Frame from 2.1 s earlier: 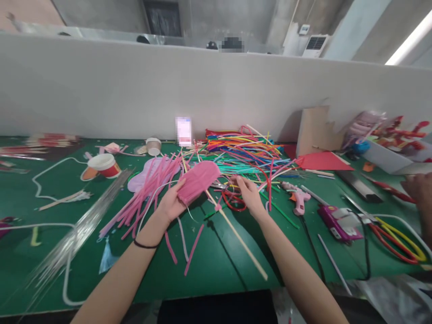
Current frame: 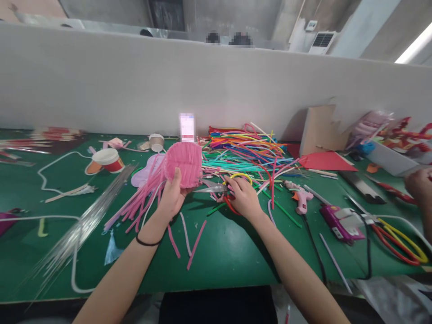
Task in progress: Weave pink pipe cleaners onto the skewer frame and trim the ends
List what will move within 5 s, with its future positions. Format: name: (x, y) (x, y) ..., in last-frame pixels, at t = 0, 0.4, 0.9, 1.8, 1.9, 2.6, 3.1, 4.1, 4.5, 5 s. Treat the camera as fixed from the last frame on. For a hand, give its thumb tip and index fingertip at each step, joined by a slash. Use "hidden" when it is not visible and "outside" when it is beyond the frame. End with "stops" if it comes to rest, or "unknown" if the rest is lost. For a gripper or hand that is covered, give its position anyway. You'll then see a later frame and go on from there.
pink woven fan on a skewer frame: (184, 166) (188, 167) (189, 170) (188, 169) (188, 170) (185, 165) (186, 164) (197, 170) stops
scissors with red and yellow handles: (227, 191) (224, 192) (223, 195) (220, 200) (220, 201) (220, 197) (230, 189) (245, 195) stops
left hand: (179, 169)/(186, 166) (183, 170)/(189, 167) (184, 171)/(188, 169) (180, 169)/(189, 171) (178, 168)/(190, 170) (178, 172)/(183, 168) (188, 179)/(187, 173) (212, 190)/(205, 178) stops
right hand: (224, 195)/(224, 177) (221, 198)/(221, 182) (219, 200)/(219, 186) (214, 203)/(221, 196) (213, 202)/(220, 197) (213, 199)/(223, 193) (227, 190)/(225, 188) (224, 181)/(221, 188) (220, 185)/(220, 187) (219, 185)/(218, 189)

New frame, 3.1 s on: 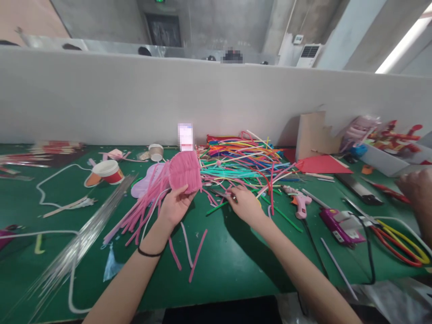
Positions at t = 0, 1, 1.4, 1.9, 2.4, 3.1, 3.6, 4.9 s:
pink woven fan on a skewer frame: (186, 172) (197, 178) (197, 177) (195, 177) (194, 177) (195, 178) (213, 187) (208, 190)
scissors with red and yellow handles: (230, 195) (251, 203) stops
left hand: (188, 187)/(187, 181) (212, 198)/(205, 186) (210, 195)/(202, 182) (210, 195)/(202, 184) (208, 193)/(200, 185) (202, 196)/(199, 202) (208, 195)/(209, 191) (190, 181)/(199, 181)
right hand: (227, 196)/(225, 195) (223, 188)/(221, 195) (220, 192)/(220, 194) (219, 192)/(218, 196) (210, 198)/(208, 201) (230, 189)/(225, 185) (219, 199)/(219, 199) (215, 207)/(210, 205)

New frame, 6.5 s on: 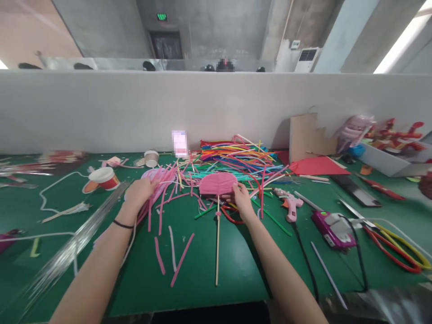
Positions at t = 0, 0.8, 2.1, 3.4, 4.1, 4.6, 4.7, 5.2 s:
pink woven fan on a skewer frame: (218, 186) (219, 181) (219, 190) (215, 188) (212, 188) (212, 190) (211, 190) (209, 192)
long pink pipe cleaner: (155, 180) (142, 128) (204, 199) (200, 198) (201, 194) (205, 193) (205, 194) (192, 201)
left hand: (161, 183)/(152, 189) (157, 151)/(156, 147) (200, 202)/(201, 200) (189, 197)/(186, 196) (197, 194)/(197, 193) (204, 194)/(206, 193) (203, 196)/(203, 195) (199, 204)/(200, 192)
right hand: (233, 184)/(233, 184) (233, 182)/(233, 185) (229, 198)/(229, 199) (224, 194)/(224, 197) (227, 190)/(228, 193) (223, 190)/(226, 192) (222, 190)/(224, 192) (218, 197)/(216, 197)

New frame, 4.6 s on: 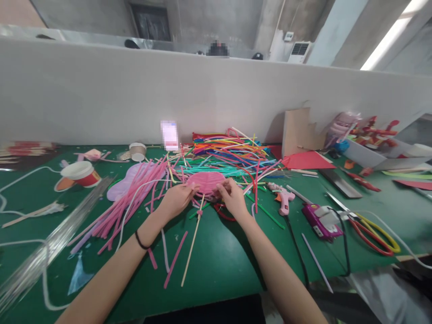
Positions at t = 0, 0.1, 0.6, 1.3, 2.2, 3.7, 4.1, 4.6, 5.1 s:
long pink pipe cleaner: (199, 189) (199, 190) (185, 198) (182, 218) (182, 218) (186, 218) (189, 207) (193, 202) (194, 205)
left hand: (198, 191)/(200, 189) (197, 192)/(197, 191) (193, 201)/(193, 188) (184, 194)/(187, 187) (187, 196)/(184, 196) (154, 254)/(166, 239) (158, 215)/(157, 215) (183, 188)/(183, 188) (185, 203)/(188, 203)
right hand: (219, 186)/(221, 188) (217, 186)/(219, 188) (213, 193)/(211, 193) (216, 191)/(214, 190) (216, 192)/(213, 191) (222, 188)/(222, 186) (221, 188)/(223, 186) (215, 191)/(210, 192) (210, 197)/(205, 195)

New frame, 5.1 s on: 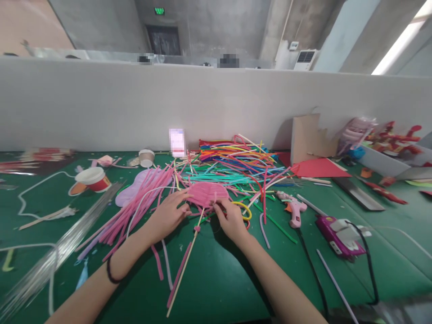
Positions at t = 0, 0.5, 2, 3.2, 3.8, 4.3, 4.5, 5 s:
pink woven fan on a skewer frame: (207, 196) (210, 195) (208, 191) (210, 191) (206, 188) (198, 185) (198, 185) (200, 189)
long pink pipe cleaner: (200, 213) (206, 209) (206, 198) (205, 196) (199, 201) (193, 199) stops
left hand: (191, 211)/(193, 211) (200, 202)/(201, 204) (207, 199)/(207, 199) (192, 194)/(188, 195) (205, 201)/(207, 202) (199, 198)/(202, 198) (197, 196)/(201, 198) (199, 202)/(201, 203)
right hand: (216, 206)/(211, 203) (217, 204)/(213, 204) (210, 200)/(209, 202) (226, 193)/(228, 193) (226, 193)/(228, 192) (234, 189)/(238, 185) (226, 195)/(226, 191) (217, 205)/(209, 202)

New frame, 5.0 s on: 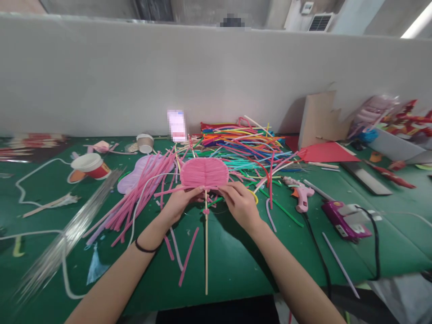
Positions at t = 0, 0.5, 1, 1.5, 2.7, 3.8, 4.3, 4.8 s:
pink woven fan on a skewer frame: (205, 176) (206, 175) (204, 176) (200, 172) (206, 174) (189, 220) stops
long pink pipe cleaner: (196, 187) (197, 187) (196, 188) (193, 184) (198, 188) (195, 236) (189, 252) (191, 246)
left hand: (205, 189)/(206, 189) (206, 189)/(208, 190) (204, 188)/(206, 190) (199, 185)/(201, 187) (207, 188)/(207, 187) (166, 266)/(179, 253) (200, 235)/(212, 216) (194, 223)/(202, 203)
right hand: (224, 192)/(215, 189) (221, 194)/(213, 192) (233, 184)/(228, 177) (235, 179)/(234, 178) (231, 178)/(225, 185) (210, 203)/(215, 207) (219, 205)/(217, 206) (209, 205)/(209, 205)

